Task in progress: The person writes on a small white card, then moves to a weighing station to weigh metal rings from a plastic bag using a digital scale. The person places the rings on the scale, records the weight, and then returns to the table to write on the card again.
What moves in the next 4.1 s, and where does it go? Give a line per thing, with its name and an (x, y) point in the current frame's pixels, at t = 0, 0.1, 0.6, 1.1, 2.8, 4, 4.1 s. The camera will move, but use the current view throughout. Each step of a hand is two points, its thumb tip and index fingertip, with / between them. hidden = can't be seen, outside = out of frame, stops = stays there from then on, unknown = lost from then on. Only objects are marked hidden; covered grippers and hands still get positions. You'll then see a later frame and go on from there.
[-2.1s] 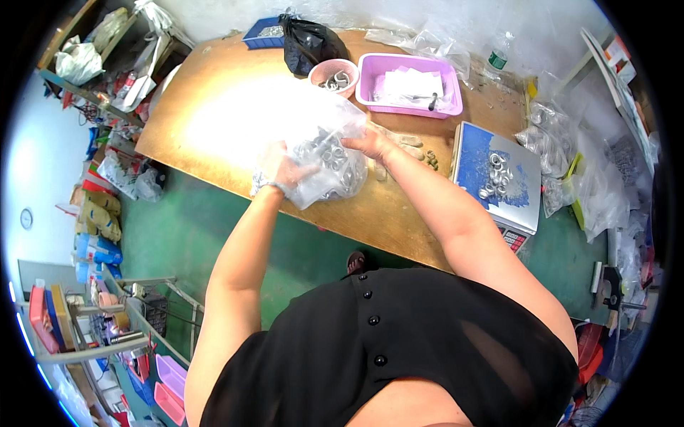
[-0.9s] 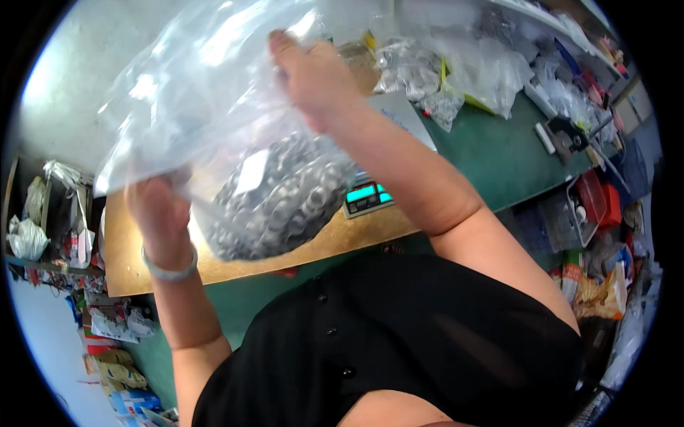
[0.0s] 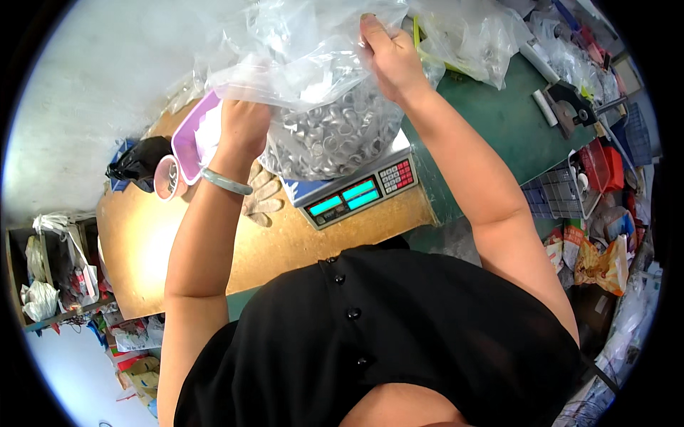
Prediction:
clear plastic bag of metal rings: (326, 101) (326, 108) (341, 131) (343, 128) (338, 125) stops
left hand: (263, 73)/(272, 66) (274, 81)/(285, 74) (304, 121)/(293, 103) (295, 163)/(261, 123) (253, 198)/(233, 178) (254, 199)/(234, 180) unknown
right hand: (365, 21)/(364, 46) (370, 24)/(373, 56) (398, 60)/(391, 47) (458, 109)/(446, 99) (481, 162)/(469, 157) (476, 160)/(464, 158) (476, 160)/(463, 157)

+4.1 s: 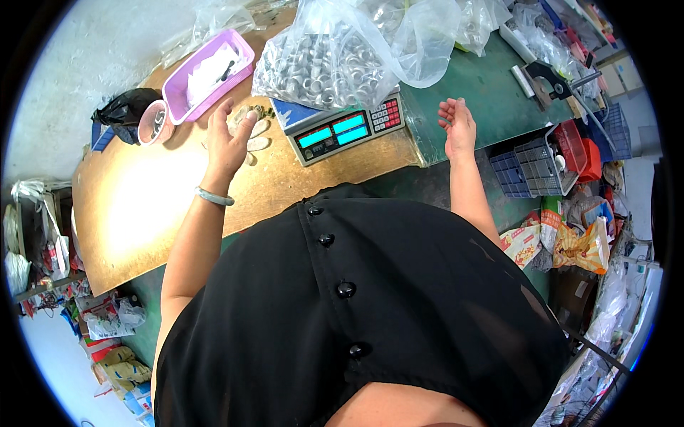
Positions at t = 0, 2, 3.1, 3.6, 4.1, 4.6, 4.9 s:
clear plastic bag of metal rings: (336, 57) (336, 57) (336, 57) (348, 38) (320, 19) (242, 21) (158, 103)
small white card with writing: hidden hidden hidden hidden (319, 26) (242, 16) (154, 115)

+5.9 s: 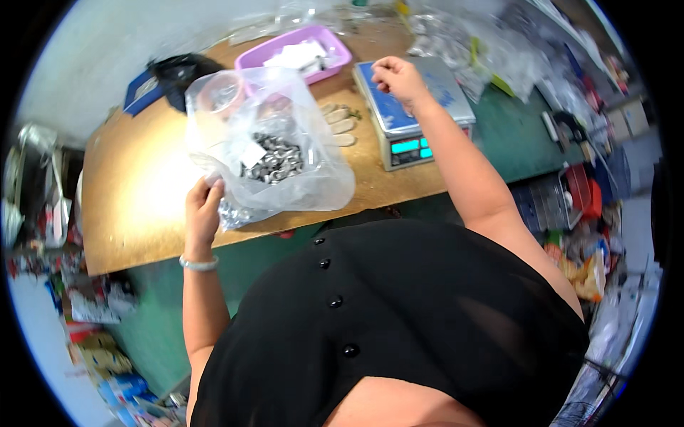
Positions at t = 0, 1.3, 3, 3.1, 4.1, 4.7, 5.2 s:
handful of metal rings: hidden (402, 89) (405, 87) (404, 86) (427, 82) (402, 83) hidden
left hand: (221, 182)/(226, 178) (263, 234)/(256, 221) (315, 231)/(311, 222) (317, 230)/(312, 221) (362, 167)/(360, 156) (286, 162)/(275, 148) (232, 206)/(237, 208)
right hand: (374, 68)/(372, 69) (396, 95)/(393, 84) (396, 89)/(394, 83) (397, 89)/(395, 83) (420, 65)/(415, 68) (378, 55)/(363, 57) (258, 162)/(260, 154)

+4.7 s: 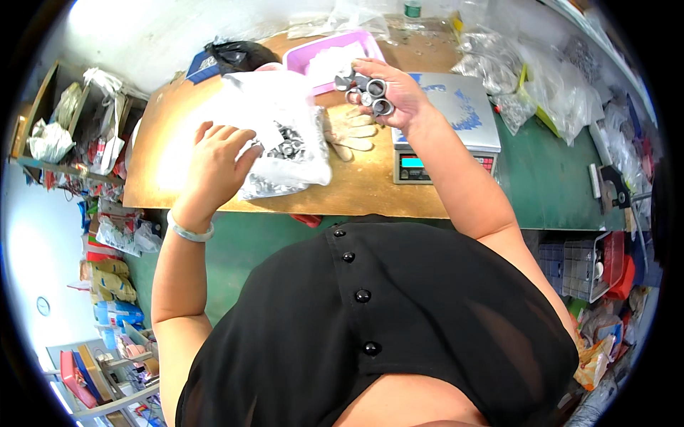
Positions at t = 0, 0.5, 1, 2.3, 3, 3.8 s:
small white card with writing: hidden hidden hidden (462, 230) (481, 221) (487, 222)
left hand: (257, 150)/(253, 138) (219, 176)/(221, 178) (207, 200)/(209, 187) (392, 134)/(401, 137) (387, 127)/(399, 134) (404, 132)/(410, 122)
right hand: (358, 64)/(348, 66) (270, 148)/(275, 142) (254, 140)/(262, 137) (466, 237)/(464, 234) (486, 228)/(483, 226) (489, 230)/(488, 224)

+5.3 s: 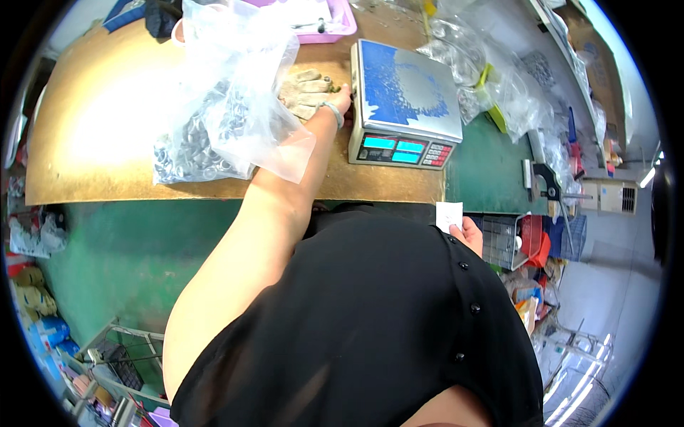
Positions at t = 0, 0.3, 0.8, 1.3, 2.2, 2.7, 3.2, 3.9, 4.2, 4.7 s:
small white card with writing: (449, 217) (449, 211) (450, 198) (350, 189) outside outside outside outside outside outside
left hand: (344, 85)/(355, 96) (342, 84)/(354, 96) (330, 86)/(338, 97) (328, 189)/(334, 189) outside outside outside outside outside outside
right hand: (451, 225)/(449, 220) (452, 218)/(449, 213) (452, 202)/(448, 200) (364, 184)/(352, 190) (306, 399)/(306, 397) outside unknown

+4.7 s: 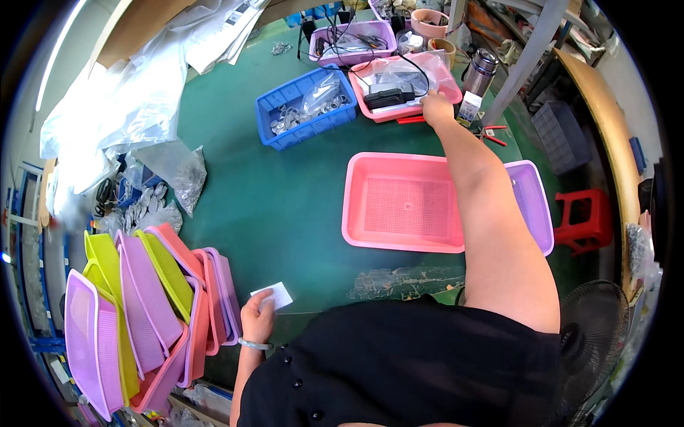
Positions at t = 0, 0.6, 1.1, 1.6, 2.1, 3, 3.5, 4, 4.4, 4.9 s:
small white card with writing: (273, 297) (312, 203) (307, 209) (302, 205) (312, 209) (290, 251) (282, 258) (279, 259) (281, 254) (289, 211)
blank white paper slips: (424, 99) (329, 190) (313, 204) (315, 205) (330, 215) (420, 44) (410, 40) (409, 42) (408, 43) hidden
left hand: (270, 303)/(271, 293) (307, 214)/(312, 198) (301, 213)/(310, 204) (299, 208)/(306, 198) (315, 226)/(321, 221) (285, 256)/(290, 252) (279, 263)/(283, 260) (276, 263)/(279, 260) (278, 258)/(281, 255) (285, 212)/(287, 205)
right hand: (426, 102)/(424, 102) (339, 180)/(334, 182) (345, 193)/(337, 180) (337, 202)/(331, 187) (335, 204)/(327, 199) (426, 52)/(423, 48) (414, 40)/(412, 38) (405, 40)/(405, 39) (413, 44)/(413, 30) (340, 124)/(328, 116)

